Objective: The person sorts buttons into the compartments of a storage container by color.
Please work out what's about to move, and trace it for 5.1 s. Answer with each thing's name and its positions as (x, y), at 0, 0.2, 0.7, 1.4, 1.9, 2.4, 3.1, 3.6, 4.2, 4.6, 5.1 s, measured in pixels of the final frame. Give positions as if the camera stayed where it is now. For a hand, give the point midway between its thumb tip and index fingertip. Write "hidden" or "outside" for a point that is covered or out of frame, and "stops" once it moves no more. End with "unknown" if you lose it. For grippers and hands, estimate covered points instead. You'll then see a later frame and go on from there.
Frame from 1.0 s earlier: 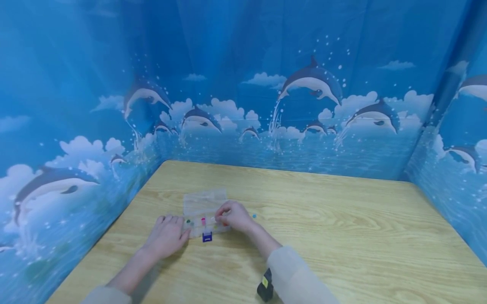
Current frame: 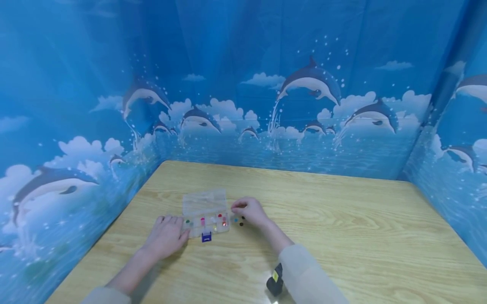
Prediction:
light blue button: (236, 220) (236, 220) (236, 220) (236, 220) (236, 221) (237, 221) (238, 216) (237, 209) (228, 206) (223, 206) (217, 208)
right hand: (231, 209) (234, 209) (236, 215) (235, 218) (234, 220) (234, 220) (238, 216) (237, 209) (228, 206) (223, 207) (217, 209)

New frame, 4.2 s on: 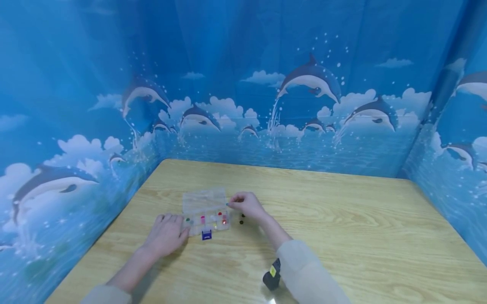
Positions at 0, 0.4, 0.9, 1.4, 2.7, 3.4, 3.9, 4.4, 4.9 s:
light blue button: (228, 204) (223, 205) (217, 207) (207, 213) (200, 223) (199, 227) stops
right hand: (228, 205) (223, 205) (217, 208) (207, 213) (199, 220) (213, 209) (234, 201) (248, 199) (253, 204)

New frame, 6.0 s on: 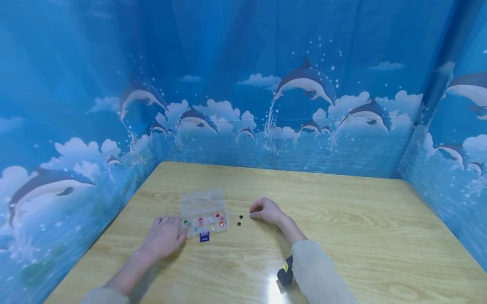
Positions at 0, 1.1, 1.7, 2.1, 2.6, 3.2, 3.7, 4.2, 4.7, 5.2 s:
light blue button: (251, 215) (252, 215) (251, 211) (247, 208) (239, 207) (229, 208) (222, 209) (213, 211) (204, 214) (199, 217)
right hand: (249, 214) (251, 216) (251, 208) (247, 206) (239, 206) (230, 207) (222, 209) (214, 211) (204, 214) (198, 217)

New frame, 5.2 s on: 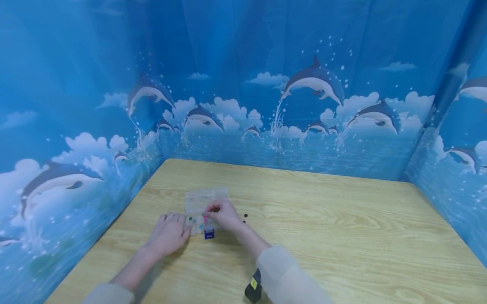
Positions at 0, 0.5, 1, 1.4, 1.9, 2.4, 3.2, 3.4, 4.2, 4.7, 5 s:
light blue button: (204, 215) (201, 217) (199, 226) stops
right hand: (204, 215) (202, 217) (202, 216) (208, 211) (220, 207) (231, 203) (244, 207) (246, 209) stops

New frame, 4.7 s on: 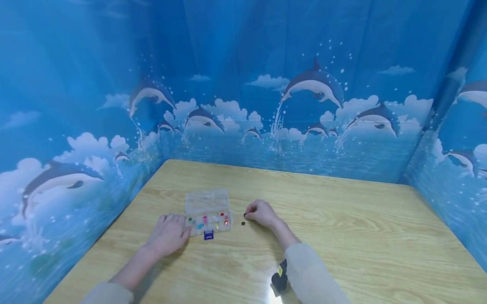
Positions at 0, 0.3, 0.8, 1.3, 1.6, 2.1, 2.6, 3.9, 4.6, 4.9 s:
dark brown button: (245, 215) (245, 212) (246, 207) (241, 202) (235, 201) (226, 202) (218, 204) (192, 217) (188, 220) (190, 228)
right hand: (245, 216) (245, 214) (246, 208) (241, 203) (235, 202) (226, 202) (219, 204) (193, 216) stops

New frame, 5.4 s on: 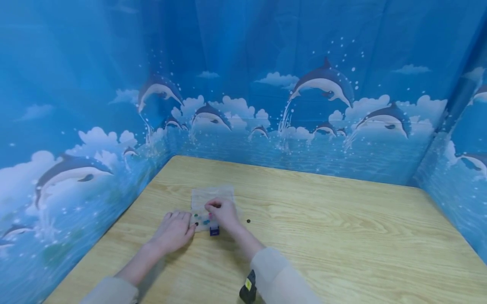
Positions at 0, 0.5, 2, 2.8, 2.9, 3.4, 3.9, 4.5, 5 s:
dark brown button: (248, 220) (248, 220) (248, 220) (249, 221) (248, 221) (248, 221) (249, 221) (247, 213) (242, 208)
right hand: (204, 207) (214, 200) (245, 210) (247, 219) (247, 220) (247, 221) (249, 221) (248, 213) (243, 209)

